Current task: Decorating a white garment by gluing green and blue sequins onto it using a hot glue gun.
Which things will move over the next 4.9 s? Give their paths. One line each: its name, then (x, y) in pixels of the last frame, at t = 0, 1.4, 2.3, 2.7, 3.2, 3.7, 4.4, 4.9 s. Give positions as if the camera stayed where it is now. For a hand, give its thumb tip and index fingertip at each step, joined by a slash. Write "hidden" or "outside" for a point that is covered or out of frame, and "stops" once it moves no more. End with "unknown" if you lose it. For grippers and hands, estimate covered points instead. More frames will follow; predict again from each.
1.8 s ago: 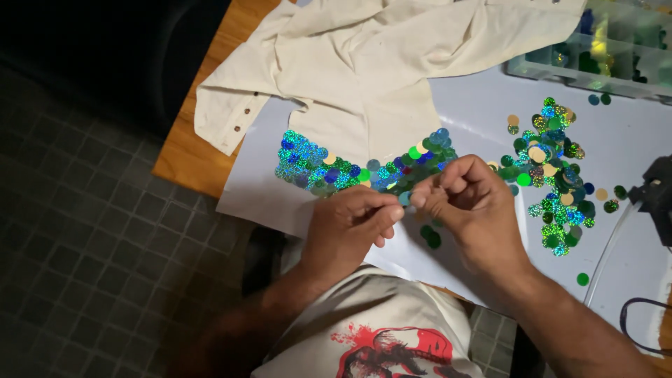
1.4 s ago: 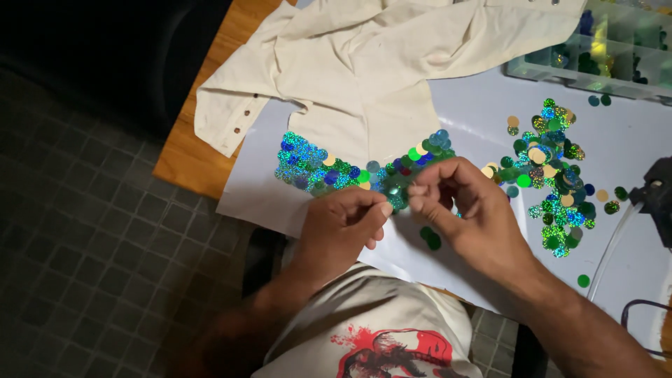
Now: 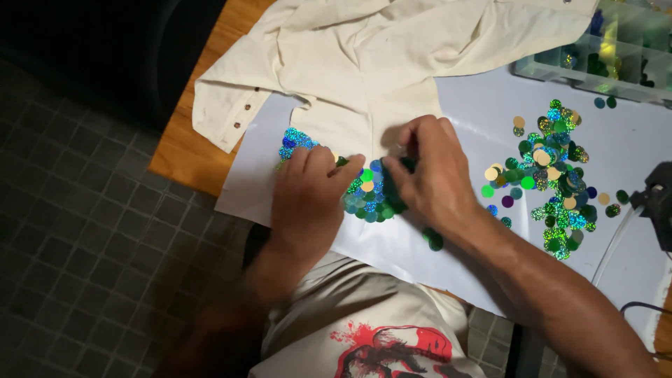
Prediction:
black hot glue gun: (662, 197) (662, 197) (662, 197) (667, 196) (531, 209) (452, 155) (446, 155) (451, 153)
glittery green sequin: hidden hidden hidden (417, 291) (417, 270) (393, 266) stops
left hand: (333, 172)/(356, 165) (366, 175)/(402, 153) (411, 355)/(400, 352) (412, 289)/(415, 281) (405, 262)/(406, 265) (388, 261)/(383, 263) stops
right hand: (389, 160)/(406, 139) (552, 208)/(560, 190) (668, 227)/outside (638, 214)/(664, 188) (520, 210)/(489, 220) (437, 160)/(471, 198) (431, 160)/(477, 190) (435, 159)/(480, 189)

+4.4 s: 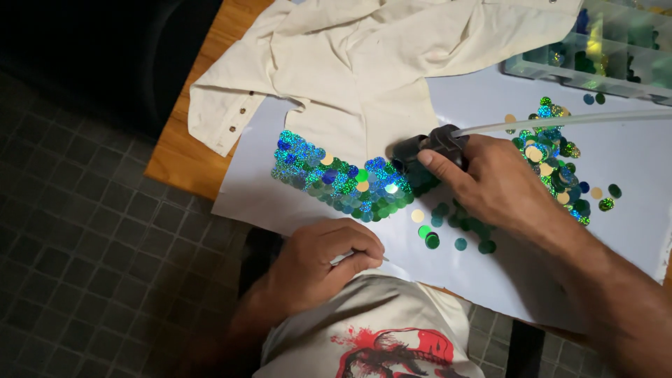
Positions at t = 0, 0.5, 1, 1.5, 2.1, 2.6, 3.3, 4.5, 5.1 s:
black hot glue gun: (437, 147) (442, 145) (438, 147) (450, 138) (592, 154) (612, 189) stops
glittery green sequin: (385, 259) (385, 259) (383, 258) (385, 259) (398, 224) (408, 195) (413, 193) (391, 155) (386, 156)
left hand: (381, 255)/(376, 256) (379, 255)/(374, 257) (378, 255)/(373, 256) (379, 254)/(377, 259) (391, 227)/(388, 226) (404, 197)/(404, 187) (401, 197)/(406, 185) (349, 166)/(351, 164) (348, 167)/(351, 164)
right hand: (423, 155)/(469, 183) (427, 153)/(473, 182) (425, 154)/(476, 184) (437, 146)/(480, 172) (583, 191)/(606, 141) (586, 198)/(612, 155) (422, 197)/(423, 201) (396, 152)/(405, 151) (386, 157)/(401, 153)

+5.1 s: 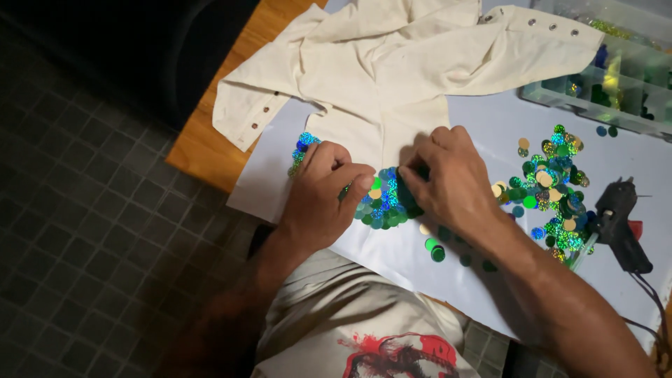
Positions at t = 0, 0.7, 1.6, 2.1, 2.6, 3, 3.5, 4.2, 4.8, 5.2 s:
small bunch of green and purple sequins: hidden hidden (444, 254) (450, 240) (448, 241) (440, 228) (427, 232) (405, 235) (396, 251) (394, 251)
dark green sequin: hidden hidden hidden hidden hidden hidden (441, 228) (435, 217) (426, 159) (416, 161)
left hand: (369, 177)/(370, 174) (360, 187)/(404, 173) (368, 192)/(411, 166) (449, 254)/(454, 232) (451, 249)/(451, 230) (443, 239)/(442, 216) (432, 234)/(432, 225) (423, 236)/(418, 232) (422, 252)/(418, 253) (422, 253)/(418, 254)
right hand: (402, 171)/(417, 168) (507, 200)/(505, 212) (441, 267)/(445, 246) (453, 244)/(455, 241) (458, 246)/(457, 249) (461, 232)/(458, 235) (444, 239)/(446, 232) (437, 237)/(442, 208) (427, 163)/(441, 152) (421, 156)/(431, 151)

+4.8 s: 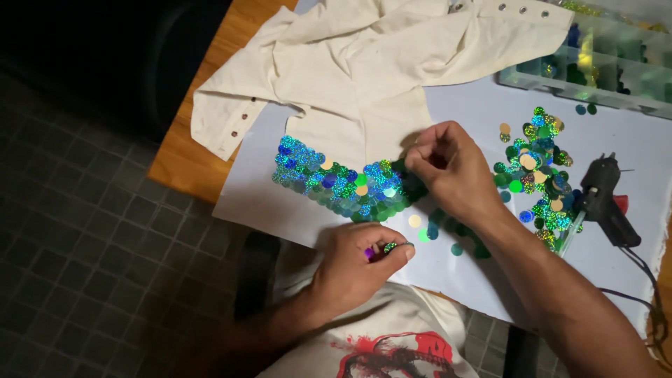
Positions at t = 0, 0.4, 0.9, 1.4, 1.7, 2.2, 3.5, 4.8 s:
small bunch of green and purple sequins: (384, 249) (383, 249) (381, 248) (383, 246) (383, 245) (402, 227) (368, 239) (370, 247)
dark green sequin: (407, 155) (397, 158) (390, 161) (390, 161) (390, 161) hidden hidden hidden
shiny teal sequin: hidden hidden hidden hidden hidden (412, 216) (416, 199) (398, 157)
left hand: (410, 248)/(406, 249) (410, 249)/(406, 250) (408, 248)/(404, 250) (407, 245)/(404, 246) (410, 242)/(405, 242) (397, 229)/(399, 243) (400, 222)/(406, 219) (400, 231)/(404, 227)
right hand: (409, 159)/(421, 147) (402, 153)/(411, 147) (421, 142)/(426, 135) (417, 210)/(406, 180) (473, 168)/(469, 144) (417, 230)/(421, 214) (421, 199)/(425, 176) (429, 157)/(412, 120)

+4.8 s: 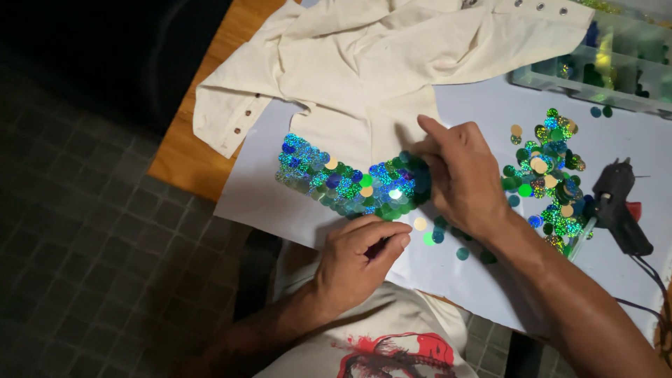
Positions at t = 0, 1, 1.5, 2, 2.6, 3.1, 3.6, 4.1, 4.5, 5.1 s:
white garment with sequined hem: (363, 93) (363, 93) (363, 93) (363, 93) (363, 93) (364, 94) (364, 100) (385, 91) (382, 85) (377, 96)
left hand: (406, 235)/(410, 230) (406, 231)/(411, 225) (408, 231)/(411, 227) (361, 197)/(380, 184) (360, 196)/(382, 182) (364, 190)/(389, 177) (338, 180)/(356, 174) (358, 190)/(374, 183) (323, 167)/(343, 151) (409, 200)/(444, 185)
right hand: (436, 158)/(420, 120) (442, 182)/(406, 146) (452, 183)/(437, 147) (435, 189)/(424, 152) (443, 188)/(442, 138) (441, 183)/(436, 129) (415, 215)/(390, 160) (441, 186)/(434, 128) (467, 171)/(481, 118) (539, 175)/(569, 141)

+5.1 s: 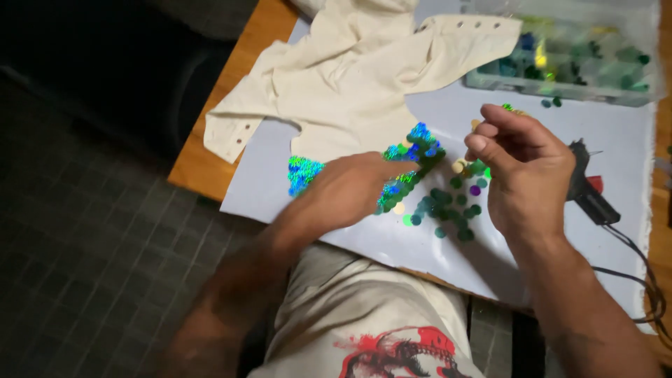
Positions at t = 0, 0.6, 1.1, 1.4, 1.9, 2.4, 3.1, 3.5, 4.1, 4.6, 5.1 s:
group of loose green sequins: (441, 211) (441, 211) (441, 211) (441, 211) (441, 211) (441, 211) (460, 199) (481, 171) (482, 194) stops
left hand: (378, 176)/(409, 164) (321, 164)/(325, 156) (445, 220)/(455, 225) (467, 203)/(480, 203) (502, 223)/(497, 197) (453, 233)/(475, 237) (391, 219)/(383, 200) (394, 216)/(403, 204) (369, 261)/(374, 222) (353, 263)/(354, 229) (360, 241)/(360, 192)
right hand: (472, 137)/(490, 108) (482, 178)/(495, 150) (489, 194)/(482, 186) (539, 200)/(523, 181) (555, 219)/(535, 192) (500, 252)/(485, 218) (401, 261)/(424, 200) (427, 228)/(454, 170) (387, 224)/(406, 166) (368, 246)/(371, 178) (373, 248)/(379, 181)

